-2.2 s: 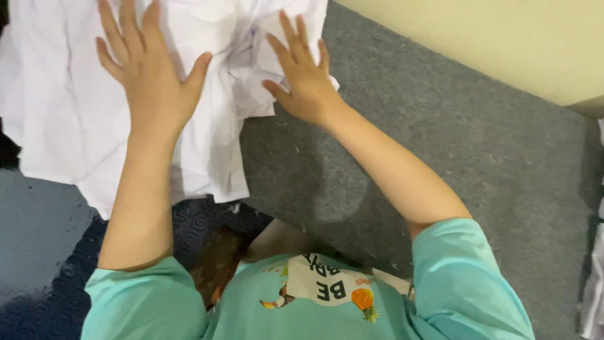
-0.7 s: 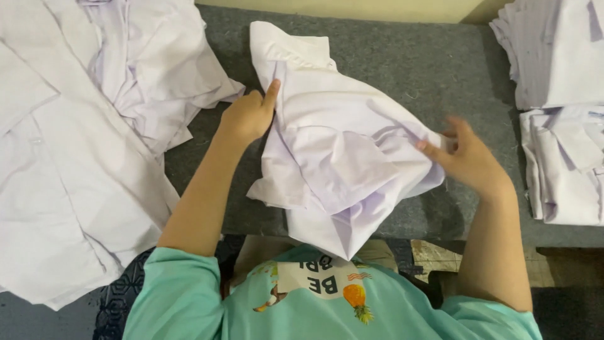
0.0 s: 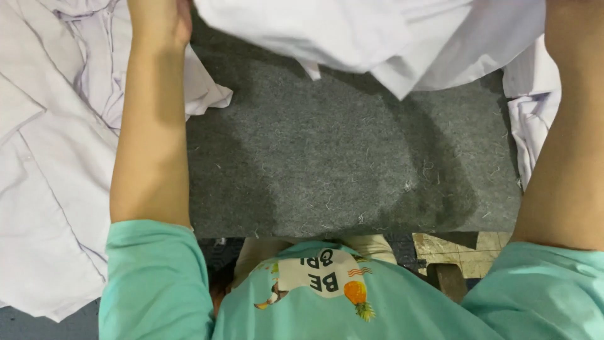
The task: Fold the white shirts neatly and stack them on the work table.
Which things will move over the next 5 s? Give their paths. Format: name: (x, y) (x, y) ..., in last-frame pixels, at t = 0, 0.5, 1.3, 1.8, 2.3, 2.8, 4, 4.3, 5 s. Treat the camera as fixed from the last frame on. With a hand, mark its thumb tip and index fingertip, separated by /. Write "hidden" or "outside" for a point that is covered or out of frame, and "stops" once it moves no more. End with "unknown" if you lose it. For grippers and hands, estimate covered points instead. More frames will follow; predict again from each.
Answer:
white short-sleeved shirt with badge: (377, 38) (299, 96) (310, 119) (309, 113) (307, 114) (310, 122) (317, 130) (320, 136) (314, 138)
left hand: outside (217, 121)/(222, 122) (197, 167)/(193, 167) (170, 167)/(141, 125) (169, 154)/(168, 171) (177, 163)/(185, 173) (191, 164)/(187, 160) (260, 78)/(252, 119) (239, 41)/(239, 49)
right hand: (502, 18)/outside (402, 144)/(419, 102) (451, 156)/(457, 146) (488, 116)/(486, 128) (459, 150)/(458, 129) (442, 168)/(456, 132) (462, 167)/(479, 147) (458, 104)/(480, 101) (438, 79)/(444, 83)

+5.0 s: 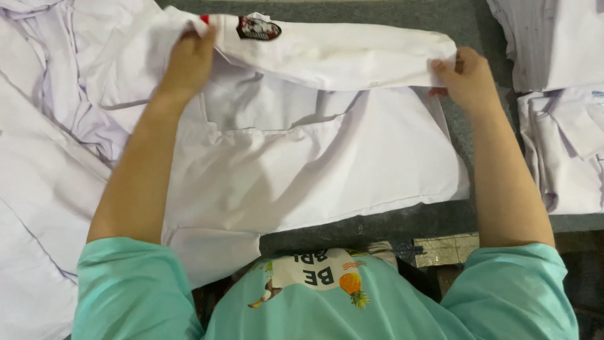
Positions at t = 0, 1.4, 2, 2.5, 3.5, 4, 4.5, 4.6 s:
white short-sleeved shirt with badge: (302, 127) (287, 115) (289, 119) (290, 103) (275, 122) (274, 127) stops
left hand: (213, 22)/(216, 31) (361, 90)/(364, 80) (233, 114)/(206, 121) (192, 101)/(172, 98) (164, 203)/(156, 215) (137, 212)/(131, 215) (175, 252)/(177, 228) (183, 257)/(182, 228)
right hand: (435, 60)/(441, 64) (369, 77)/(370, 77) (417, 89)/(448, 61) (428, 107)/(439, 109) (445, 182)/(446, 176) (438, 181)/(444, 181) (441, 174)/(449, 168) (442, 181)/(448, 172)

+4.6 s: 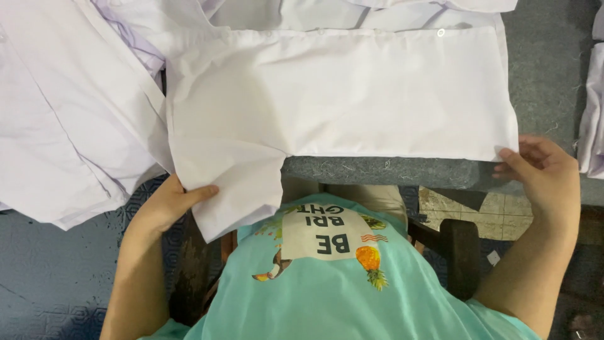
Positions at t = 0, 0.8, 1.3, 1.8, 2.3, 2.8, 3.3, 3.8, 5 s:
white short-sleeved shirt with badge: (330, 64) (331, 67) (333, 69) (335, 70) (342, 69) (344, 68) (340, 69) (339, 64) (336, 73)
left hand: (216, 189)/(215, 161) (178, 107)/(169, 97) (166, 99)/(164, 92) (176, 104)/(160, 131) (184, 113)/(175, 125) (170, 108)/(165, 80) (173, 84)/(178, 63) (159, 83)/(170, 58) (210, 79)/(206, 64)
right hand: (501, 150)/(509, 142) (330, 154)/(313, 144) (382, 149)/(380, 148) (508, 117)/(502, 111) (599, 132)/(591, 135) (500, 125)/(513, 135) (501, 74)/(510, 59) (511, 78)/(534, 48) (529, 113)/(534, 97)

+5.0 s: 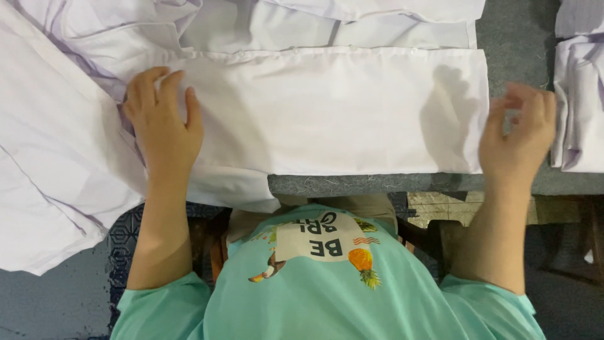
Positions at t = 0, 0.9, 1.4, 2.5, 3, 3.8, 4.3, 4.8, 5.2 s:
left hand: (188, 91)/(182, 76) (182, 60)/(193, 41) (205, 89)/(195, 62) (247, 107)/(217, 75) (259, 120)/(232, 82) (249, 114)/(228, 80) stops
right hand: (505, 100)/(509, 85) (440, 66)/(452, 38) (224, 156)/(223, 105) (383, 97)/(396, 71) (273, 96)/(269, 90) (304, 96)/(297, 95) (304, 95)/(303, 94) (416, 104)/(414, 102) (407, 113)/(407, 105)

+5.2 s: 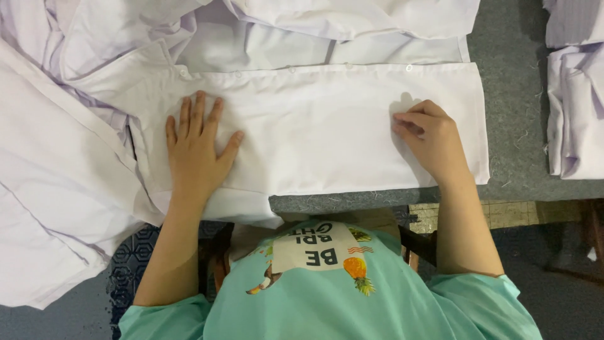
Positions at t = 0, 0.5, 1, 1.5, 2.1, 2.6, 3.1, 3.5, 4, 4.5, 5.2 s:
white short-sleeved shirt with badge: (307, 83) (307, 83) (307, 83) (307, 83) (307, 83) (299, 85) (314, 95) (318, 97) (322, 99) (332, 79) (326, 73)
left hand: (240, 134)/(220, 102) (239, 134)/(219, 102) (240, 135)/(219, 101) (238, 135)/(218, 102) (153, 142)/(135, 138) (125, 141)/(109, 138) (148, 160)/(146, 156) (89, 118)/(72, 118) outside outside outside
right hand: (396, 127)/(395, 119) (390, 115)/(387, 114) (404, 118)/(405, 116) (384, 117)/(386, 116) (538, 110)/(520, 107) (462, 124)/(472, 130) (500, 137)/(513, 163) (519, 106)/(523, 116) outside outside (441, 22)/(453, 32)

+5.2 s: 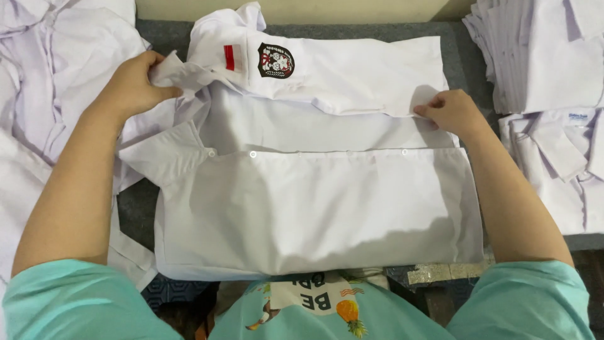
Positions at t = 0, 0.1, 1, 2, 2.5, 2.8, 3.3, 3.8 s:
white short-sleeved shirt with badge: (316, 151) (314, 151) (320, 160) (313, 171) (314, 163) (320, 162) (306, 158) (312, 159)
left hand: (181, 94)/(170, 70) (173, 91)/(149, 63) (108, 119)/(123, 115) (73, 176)/(55, 146) (139, 148)/(139, 136) (151, 136)/(148, 142) (114, 121)/(104, 145) (127, 122)/(119, 147)
right hand: (416, 109)/(428, 116) (421, 106)/(434, 104) (480, 105)/(487, 106) (453, 141)/(456, 139) (461, 133)/(468, 139) (470, 141)/(478, 148) (451, 143)/(459, 153) (459, 143)/(466, 154)

